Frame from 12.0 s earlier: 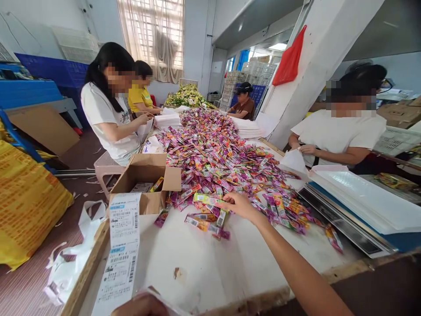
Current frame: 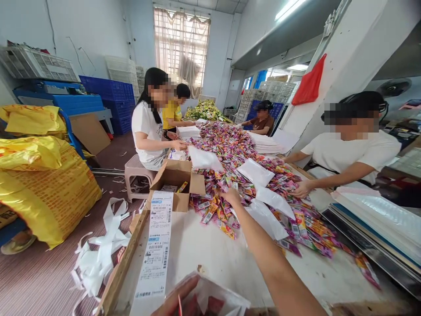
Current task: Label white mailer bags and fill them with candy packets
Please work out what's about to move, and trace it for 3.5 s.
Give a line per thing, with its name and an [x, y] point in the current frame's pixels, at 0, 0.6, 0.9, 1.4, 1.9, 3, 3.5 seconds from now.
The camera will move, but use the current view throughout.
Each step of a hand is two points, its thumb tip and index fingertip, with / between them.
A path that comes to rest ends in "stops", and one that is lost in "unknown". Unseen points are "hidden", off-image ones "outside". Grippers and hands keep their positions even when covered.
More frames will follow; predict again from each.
open white mailer bag: hidden outside outside [208, 312] outside [194, 308] hidden
handful of purple candy packets: [227, 190] [206, 308] [203, 312] outside outside [187, 306] hidden
right hand: [223, 185]/[228, 188] [233, 303]/[211, 300] unknown

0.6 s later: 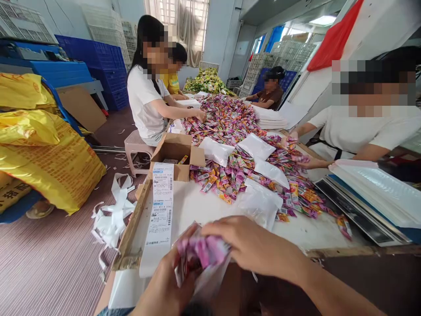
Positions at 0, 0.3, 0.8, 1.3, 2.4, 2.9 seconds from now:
open white mailer bag: [205, 274] [207, 260] [205, 253] [196, 267] [193, 250] hidden
handful of purple candy packets: [203, 250] [200, 252] [195, 257] [190, 261] [186, 249] hidden
left hand: [194, 273]/[196, 227] [198, 286]/[201, 236] [186, 282]/[192, 232] [180, 260]/[184, 228] [177, 251]/[182, 223] unknown

